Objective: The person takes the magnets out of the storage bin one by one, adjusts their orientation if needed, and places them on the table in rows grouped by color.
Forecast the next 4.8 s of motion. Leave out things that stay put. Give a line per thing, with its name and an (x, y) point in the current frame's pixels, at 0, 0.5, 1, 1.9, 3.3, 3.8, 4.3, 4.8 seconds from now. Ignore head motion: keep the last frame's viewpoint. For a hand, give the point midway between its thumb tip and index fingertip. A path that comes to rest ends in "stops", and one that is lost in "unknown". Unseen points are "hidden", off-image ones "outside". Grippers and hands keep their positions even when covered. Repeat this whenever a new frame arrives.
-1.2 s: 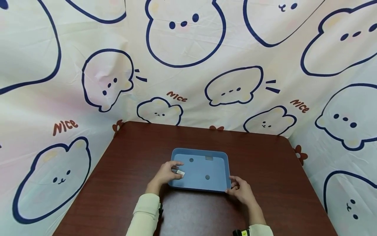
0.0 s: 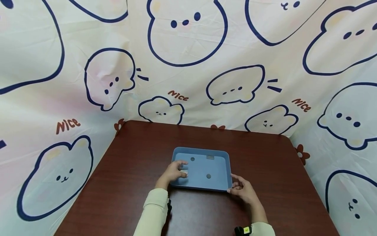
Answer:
white rectangular magnet: (184, 172) (187, 169) (188, 170) (189, 171) (195, 167) (191, 166) (186, 165) (179, 162)
left hand: (184, 170) (185, 169) (184, 171) (185, 173) (189, 169) (186, 169) (181, 167) (174, 164)

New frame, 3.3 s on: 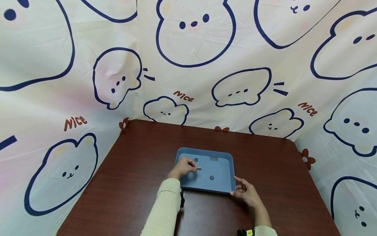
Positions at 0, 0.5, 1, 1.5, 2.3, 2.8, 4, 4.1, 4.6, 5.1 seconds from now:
white rectangular magnet: (199, 168) (195, 167) (191, 166) (183, 162) (169, 160) stops
left hand: (193, 170) (190, 169) (185, 167) (178, 164) (164, 161) (163, 162) (162, 163) (162, 163) (163, 160) (165, 160)

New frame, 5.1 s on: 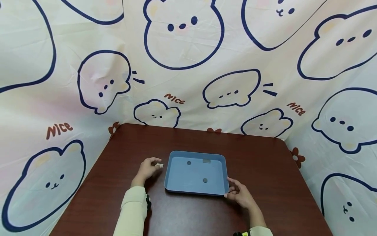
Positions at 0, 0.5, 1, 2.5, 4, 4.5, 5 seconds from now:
left hand: (157, 164) (164, 164) (171, 162) (191, 162) (205, 163) stops

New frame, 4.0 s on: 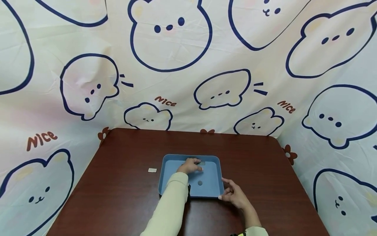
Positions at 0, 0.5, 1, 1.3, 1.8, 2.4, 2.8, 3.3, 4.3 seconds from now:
silvery rectangular magnet: (201, 163) (203, 165) (203, 166) (203, 168) (203, 169) (204, 168) (204, 166) (204, 168) (192, 166)
left hand: (199, 165) (198, 167) (199, 167) (199, 169) (199, 171) (198, 169) (199, 166) (200, 168) (187, 166)

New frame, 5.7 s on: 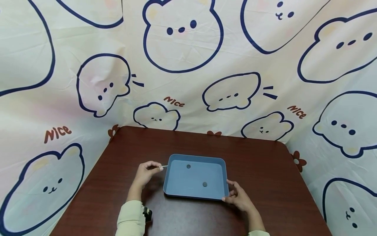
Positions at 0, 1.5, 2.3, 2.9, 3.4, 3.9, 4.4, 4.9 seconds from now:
silvery rectangular magnet: (164, 167) (144, 165) (140, 167) stops
left hand: (158, 167) (139, 166) (133, 166) (131, 164) (135, 162) (147, 164) (157, 164) (166, 164)

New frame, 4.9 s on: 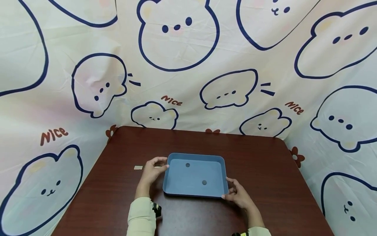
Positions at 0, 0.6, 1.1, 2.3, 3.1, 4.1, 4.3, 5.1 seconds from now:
left hand: (164, 163) (173, 163) (180, 163) (183, 166) (186, 169) (187, 168) (187, 166) (182, 170)

